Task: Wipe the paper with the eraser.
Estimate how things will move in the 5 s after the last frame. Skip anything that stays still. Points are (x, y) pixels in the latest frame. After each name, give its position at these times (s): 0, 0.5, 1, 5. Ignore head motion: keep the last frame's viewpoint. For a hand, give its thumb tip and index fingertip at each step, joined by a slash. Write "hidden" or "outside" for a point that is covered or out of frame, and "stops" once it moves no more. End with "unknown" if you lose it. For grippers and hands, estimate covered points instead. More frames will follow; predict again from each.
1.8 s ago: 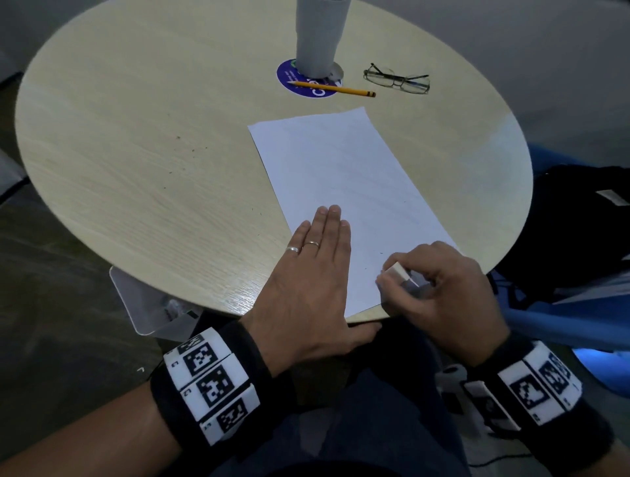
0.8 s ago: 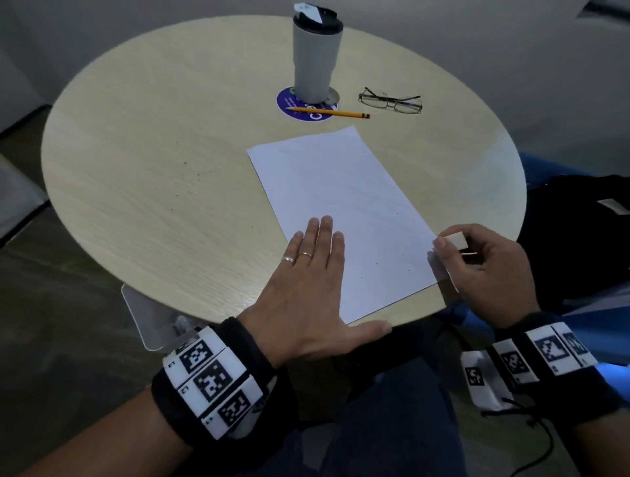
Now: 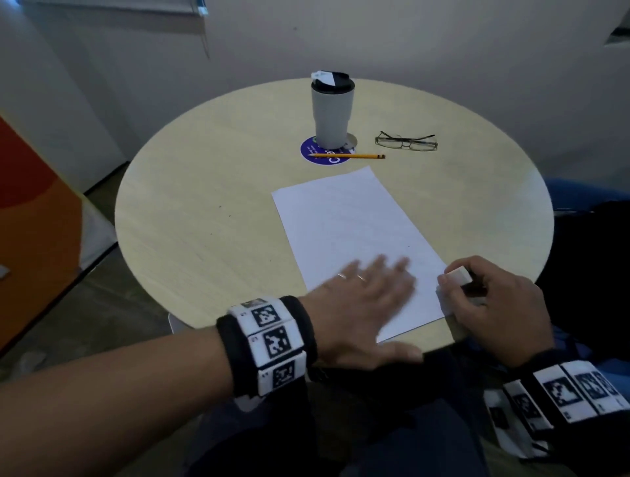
white eraser: (457, 278) (459, 280) (461, 280) (443, 280)
left hand: (417, 354)/(407, 280) (434, 331)/(441, 268) (402, 329)/(409, 272) (322, 278)/(311, 231)
right hand: (443, 280)/(449, 281) (443, 282)/(447, 282) (445, 281)/(451, 285) (419, 287)/(432, 282)

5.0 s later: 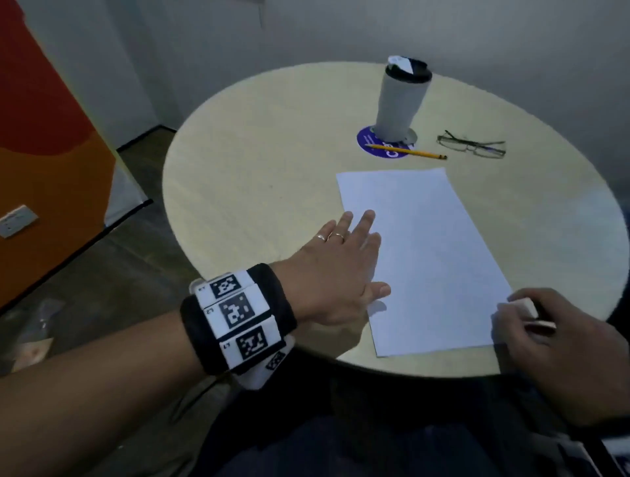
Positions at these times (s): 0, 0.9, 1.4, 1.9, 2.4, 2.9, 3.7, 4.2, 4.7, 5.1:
white eraser: (522, 310) (456, 334) (489, 330) (483, 333) (517, 345) (480, 347) (512, 320) (477, 329) (519, 334) (502, 346)
left hand: (386, 285)/(375, 232) (450, 392)/(428, 288) (449, 387)/(427, 286) (447, 382)/(427, 287) (453, 381)/(429, 286) stops
right hand: (492, 312)/(506, 309) (442, 337)/(448, 328) (469, 327)/(479, 341) (462, 329)/(465, 335) (493, 337)/(499, 352) (466, 346)/(468, 349) (490, 312)/(496, 322) (454, 326)/(461, 337) (497, 330)/(503, 342) (482, 342)/(490, 355)

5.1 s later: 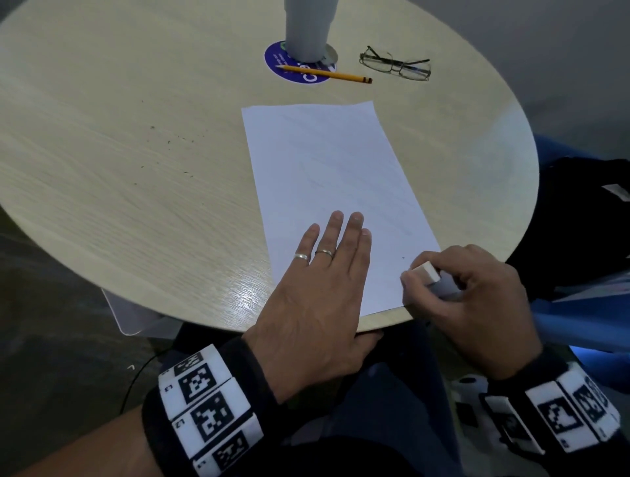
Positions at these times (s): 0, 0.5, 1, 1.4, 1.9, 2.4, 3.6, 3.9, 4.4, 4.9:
white eraser: (430, 276) (455, 256) (439, 244) (374, 277) (408, 276) (401, 248) (351, 244) (346, 265) (332, 257) (332, 286)
white sheet of paper: (335, 207) (335, 207) (335, 210) (344, 210) (346, 208) (357, 197) (387, 196) (390, 202) stops
left hand: (384, 322)/(360, 228) (377, 330)/(350, 224) (382, 335)/(349, 238) (377, 329)/(343, 218) (380, 332)/(344, 218) (385, 301)/(317, 204) (360, 291)/(312, 195) (356, 299)/(310, 194) (316, 242)/(312, 192) (311, 244)/(311, 191)
right hand: (411, 276)/(420, 288) (438, 252)/(441, 256) (432, 252)/(429, 230) (367, 284)/(366, 277) (385, 273)/(393, 282) (389, 249)/(392, 250) (346, 254)/(346, 245) (347, 271)/(342, 268) (328, 264)/(331, 260) (336, 298)/(329, 291)

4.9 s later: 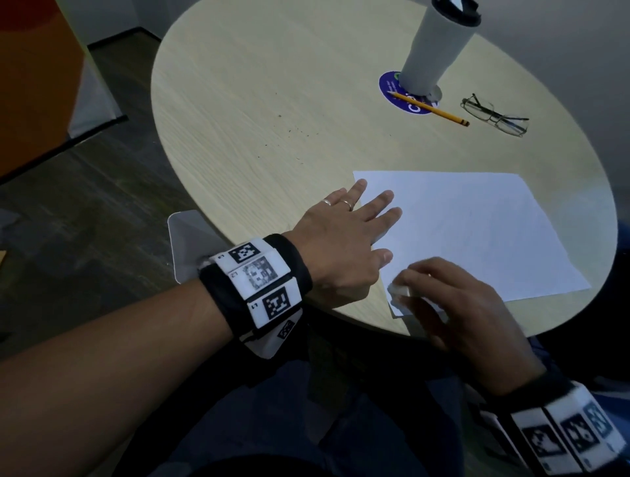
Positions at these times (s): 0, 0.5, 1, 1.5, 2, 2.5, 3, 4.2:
white eraser: (400, 289) (415, 292) (411, 294) (412, 289) (396, 296) (441, 280) (452, 291) (427, 300)
left hand: (389, 248)/(398, 203) (392, 250)/(399, 202) (401, 269)/(399, 203) (399, 268)/(399, 203) (397, 268)/(397, 204) (383, 304)/(385, 283) (377, 333)/(381, 329) (387, 336)/(393, 323)
right hand: (401, 300)/(395, 293) (417, 298)/(411, 292) (409, 298)/(406, 301) (411, 293)/(406, 293) (393, 305)/(386, 296) (426, 283)/(428, 285) (432, 291)/(438, 303) (411, 301)/(417, 309)

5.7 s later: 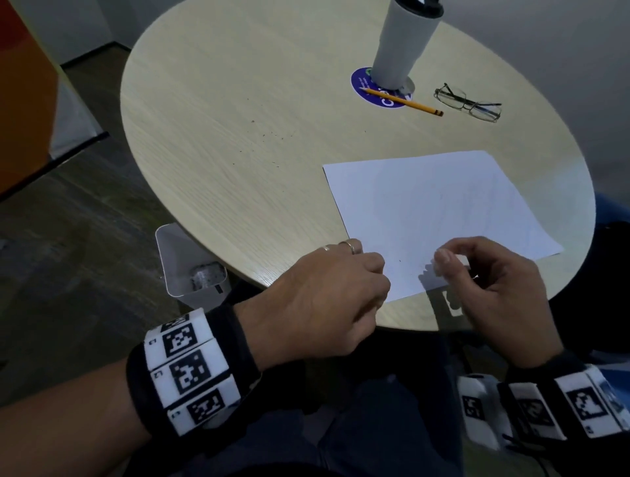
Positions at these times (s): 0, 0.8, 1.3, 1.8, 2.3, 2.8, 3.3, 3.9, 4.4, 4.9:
white eraser: (456, 263) (466, 253) (465, 256) (482, 252) (475, 253) (471, 254) (474, 253) (474, 254) (473, 253) (469, 256)
white sheet of paper: (437, 220) (462, 228) (458, 236) stops
left hand: (368, 306)/(365, 312) (423, 322)/(413, 249) (423, 318)/(415, 247) (439, 337)/(450, 276) (392, 311)/(411, 247) (331, 263)/(350, 199) (401, 315)/(439, 258) (403, 258)/(427, 212) (393, 219)/(407, 177) (365, 176)/(354, 127)
right hand: (440, 255)/(441, 256) (461, 246)/(456, 243) (460, 250)/(453, 246) (482, 243)/(459, 241) (468, 240)/(456, 251) (468, 241)/(454, 254) (476, 242)/(456, 250) (471, 243)/(454, 258) (469, 244)/(451, 260) (462, 247)/(447, 265)

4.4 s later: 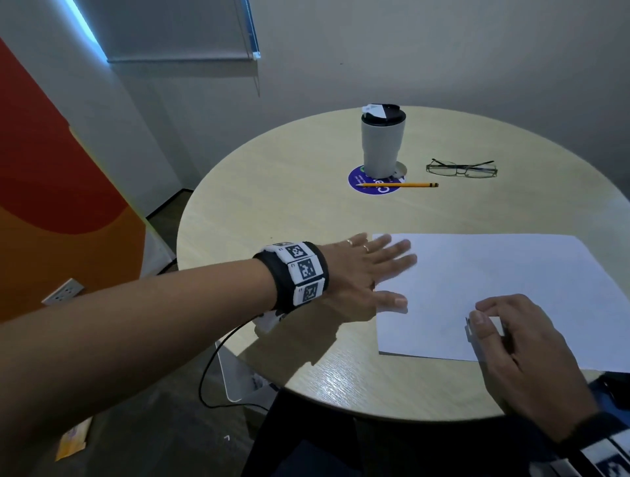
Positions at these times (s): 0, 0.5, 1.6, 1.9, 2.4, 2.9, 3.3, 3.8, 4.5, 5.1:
white eraser: (490, 325) (488, 327) (486, 321) (479, 335) (407, 355) (400, 367) (444, 360) (426, 365) (430, 366) (434, 350)
white sheet of paper: (494, 293) (494, 293) (494, 293) (494, 293) (494, 293) (494, 293) (494, 293) (494, 293) (494, 293) (471, 302)
left hand: (404, 300)/(411, 254) (371, 263)/(355, 221) (388, 378)/(386, 318) (406, 426)/(377, 335) (370, 358)/(381, 351) (374, 354)/(383, 354) (380, 380)/(378, 347) (409, 385)/(376, 307) (413, 386)/(377, 296) (434, 442)/(381, 312)
right hand: (480, 316)/(472, 334) (475, 319)/(471, 340) (465, 321)/(479, 333) (455, 335)/(473, 341) (405, 360)/(407, 352) (405, 382)/(398, 365) (435, 363)/(437, 365) (418, 370)/(421, 383) (417, 375)/(427, 385) (423, 358)/(428, 366)

